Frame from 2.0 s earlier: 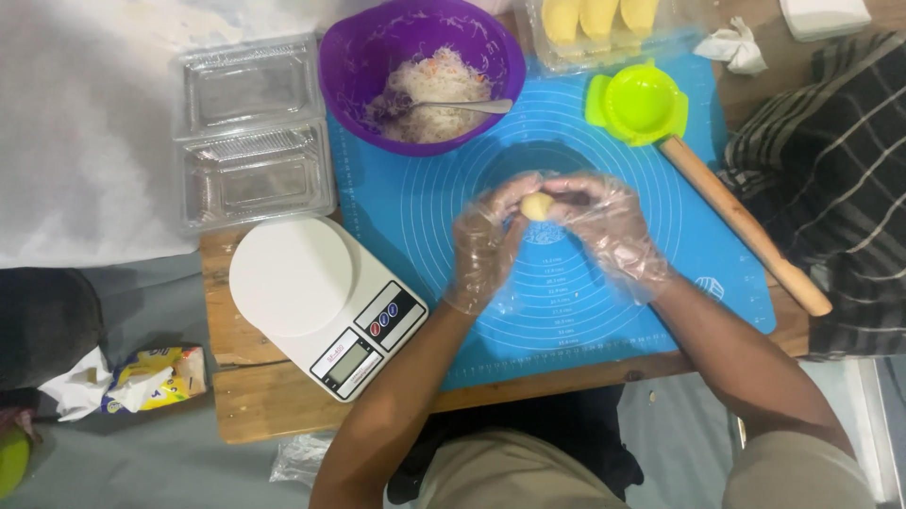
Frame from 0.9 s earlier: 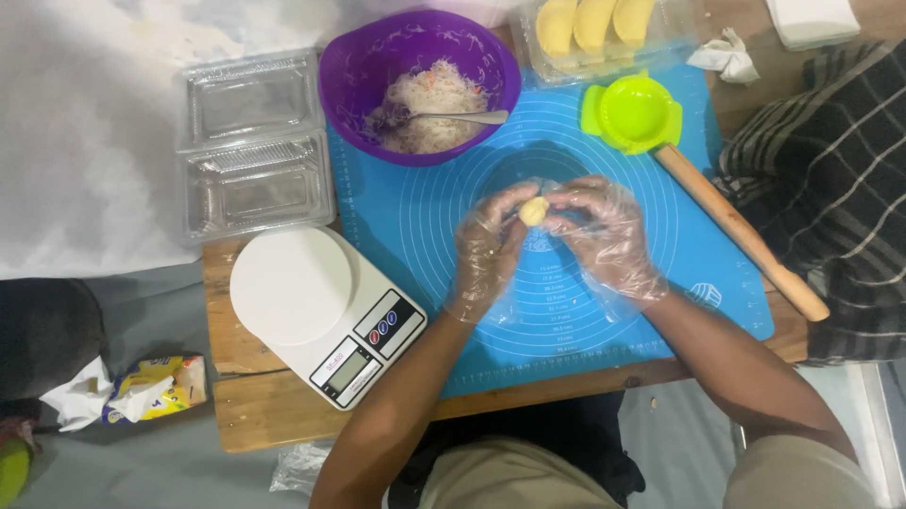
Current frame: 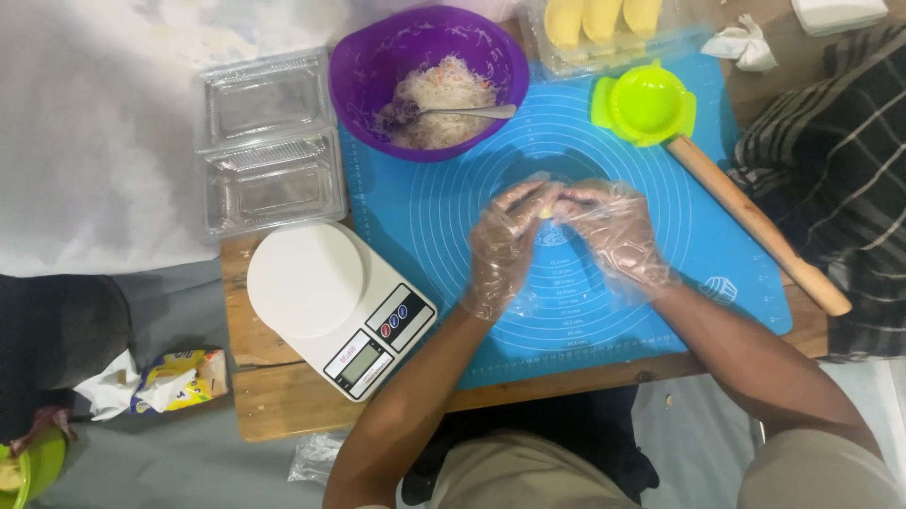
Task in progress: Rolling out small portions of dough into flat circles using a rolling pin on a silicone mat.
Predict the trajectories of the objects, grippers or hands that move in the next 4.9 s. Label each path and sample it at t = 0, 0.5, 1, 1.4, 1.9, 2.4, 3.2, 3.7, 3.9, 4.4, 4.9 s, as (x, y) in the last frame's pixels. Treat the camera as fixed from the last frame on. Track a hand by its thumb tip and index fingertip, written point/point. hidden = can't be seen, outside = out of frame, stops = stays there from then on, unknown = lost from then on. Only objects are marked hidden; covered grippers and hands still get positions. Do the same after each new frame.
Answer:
left hand: (542, 211)/(555, 188) (556, 218)/(547, 189) (556, 217)/(539, 171) (543, 215)/(538, 183) (524, 199)/(524, 175) (560, 218)/(550, 187) (541, 213)/(532, 183) (544, 216)/(541, 191) (546, 219)/(537, 191) (514, 205)/(519, 171) (549, 227)/(524, 177)
right hand: (543, 207)/(555, 195) (548, 192)/(553, 187) (543, 197)/(549, 184) (550, 198)/(549, 184) (544, 204)/(554, 170) (542, 210)/(560, 170) (579, 170)/(584, 149) (579, 177)/(584, 158) (575, 188)/(581, 167) (539, 233)/(546, 191) (534, 223)/(544, 196)

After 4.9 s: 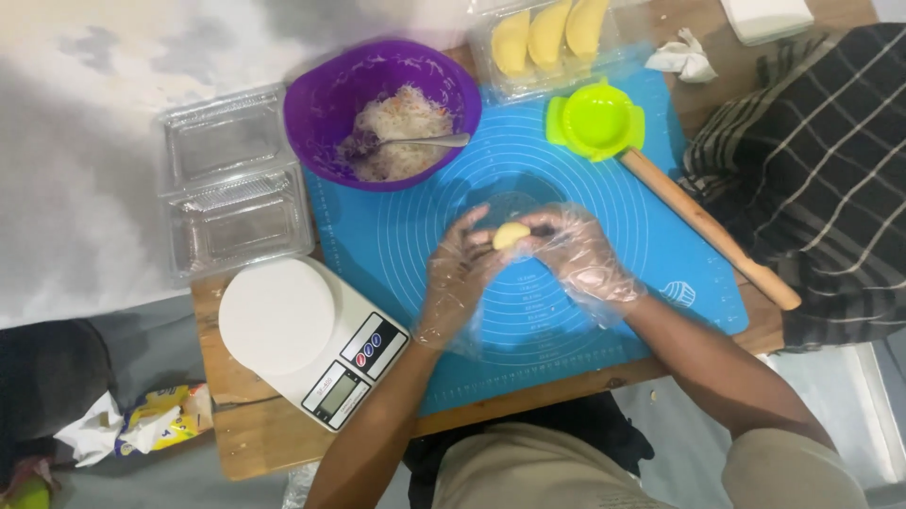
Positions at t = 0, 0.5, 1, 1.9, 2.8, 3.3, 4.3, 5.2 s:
left hand: (508, 252)/(483, 205) (497, 242)/(477, 201) (512, 253)/(489, 208) (498, 252)/(482, 211) (484, 229)/(473, 199) (500, 253)/(481, 207) (511, 257)/(489, 209) (491, 242)/(487, 211)
right hand: (496, 247)/(503, 220) (512, 241)/(517, 218) (519, 244)/(521, 224) (515, 247)/(517, 220) (498, 253)/(503, 230) (504, 254)/(508, 228) (510, 243)/(516, 224) (527, 256)/(525, 245)

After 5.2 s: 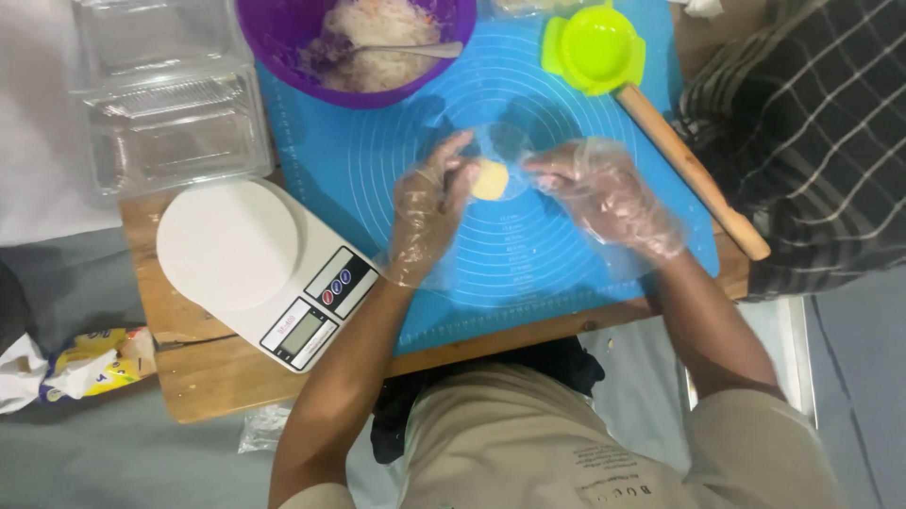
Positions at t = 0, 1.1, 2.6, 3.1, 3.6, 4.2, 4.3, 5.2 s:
pale yellow dough piece: (488, 180) (510, 189) (512, 214) stops
wooden rolling pin: (694, 171) (694, 171) (573, 216) (529, 221) (526, 211) (523, 217) (522, 207) (531, 249)
left hand: (476, 167)/(473, 131) (509, 179)/(515, 149) (456, 182)/(441, 176) (511, 163)/(486, 105) (503, 141)/(467, 86) (503, 164)/(464, 104) (501, 146)/(458, 87) (512, 212)/(471, 160)
right hand: (514, 187)/(511, 174) (520, 392)/(487, 323) (602, 238)/(590, 223) (552, 205)/(565, 182) (558, 168)/(566, 124) (555, 172)/(558, 132) (554, 155)/(556, 111) (553, 225)/(555, 190)

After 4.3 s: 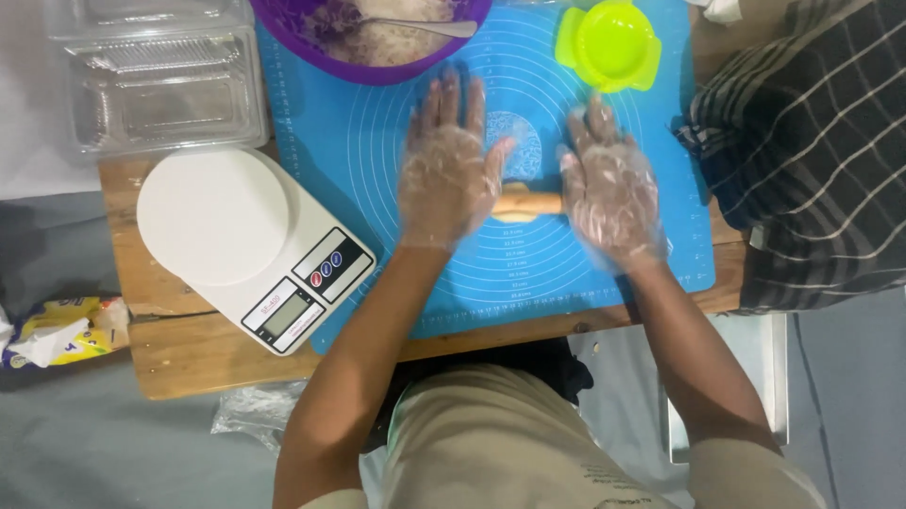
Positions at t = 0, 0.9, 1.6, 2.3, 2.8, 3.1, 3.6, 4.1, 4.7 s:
pale yellow dough piece: (514, 204) (514, 204) (521, 226) (507, 231) (507, 231) (507, 231) (507, 231) (507, 231) (520, 246)
wooden rolling pin: (529, 204) (534, 248) (536, 261) (555, 219) (540, 228) (540, 213) (541, 245) (538, 274) (544, 260)
left hand: (513, 139)/(474, 74) (520, 208)/(482, 151) (518, 233)/(513, 222) (476, 193)/(462, 190) (504, 176)/(476, 116) (501, 154)/(473, 95) (495, 203)/(467, 154) (494, 250)/(470, 204) (497, 240)/(491, 243)
right hand: (568, 153)/(572, 108) (557, 226)/(562, 190) (559, 263)/(563, 266) (598, 255)/(607, 231) (560, 224)/(563, 179) (561, 182)/(579, 137) (564, 227)/(564, 193) (553, 270)/(559, 220) (551, 274)/(547, 251)

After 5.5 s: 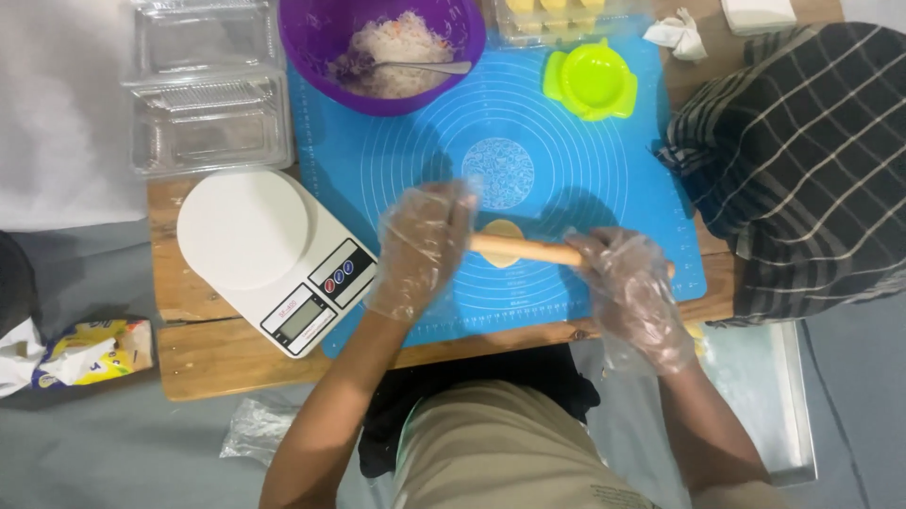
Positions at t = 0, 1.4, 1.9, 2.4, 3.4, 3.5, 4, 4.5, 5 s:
pale yellow dough piece: (500, 243) (500, 243) (512, 239) (504, 248) (504, 248) (504, 248) (504, 248) (504, 248) (504, 264)
wooden rolling pin: (559, 254) (543, 278) (544, 319) (538, 254) (537, 243) (536, 248) (537, 267) (537, 284) (539, 325)
left hand: (487, 200)/(466, 210) (506, 272)/(492, 226) (511, 242)/(514, 219) (492, 204)/(475, 182) (502, 199)/(465, 153) (501, 205)/(465, 160) (492, 244)/(466, 200) (497, 275)/(474, 235) (500, 245)/(501, 245)
right hand: (585, 262)/(569, 245) (549, 270)/(548, 233) (572, 316)/(571, 303) (555, 267)/(555, 238) (549, 229)/(554, 227) (553, 242)/(573, 247) (534, 263)/(538, 235) (535, 294)/(540, 254) (561, 325)/(564, 303)

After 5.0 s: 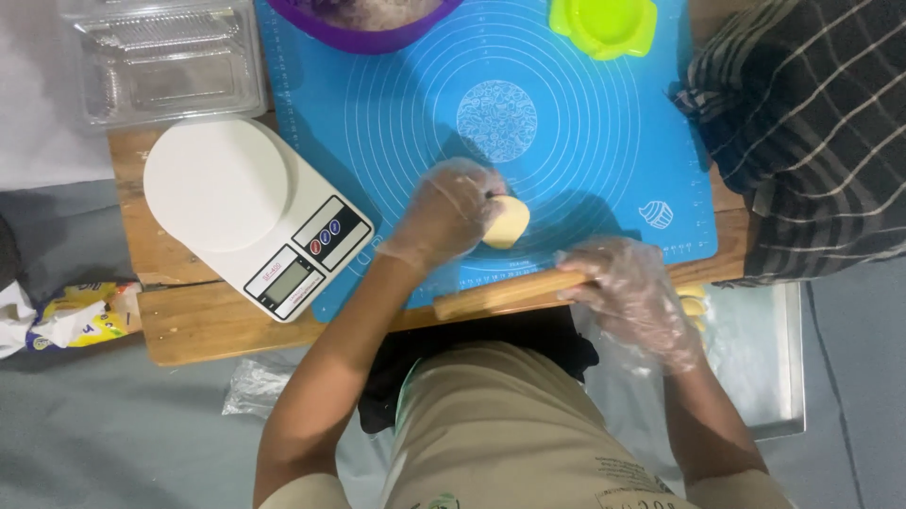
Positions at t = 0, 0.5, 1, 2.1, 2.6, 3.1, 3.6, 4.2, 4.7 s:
pale yellow dough piece: (505, 222) (497, 192) (497, 192) (497, 192) (497, 192) (497, 192) (505, 203) (506, 203) (498, 203)
wooden rolling pin: (541, 287) (543, 205) (539, 185) (542, 207) (542, 227) (546, 241) stops
left hand: (501, 201)/(502, 201) (472, 173)/(443, 172) (501, 118)/(473, 56) (493, 169)/(458, 117) (484, 225)/(449, 169) (484, 256)/(454, 201) (511, 186)/(495, 177) (509, 191)/(502, 178) (489, 219)/(478, 189)
right hand: (564, 286)/(568, 264) (555, 219)/(564, 199) (547, 153)/(569, 108) (550, 196)/(554, 147) (529, 225)/(543, 179) (550, 253)/(544, 207) (540, 252)/(532, 231) (542, 247)/(530, 226) (539, 247)/(524, 224)

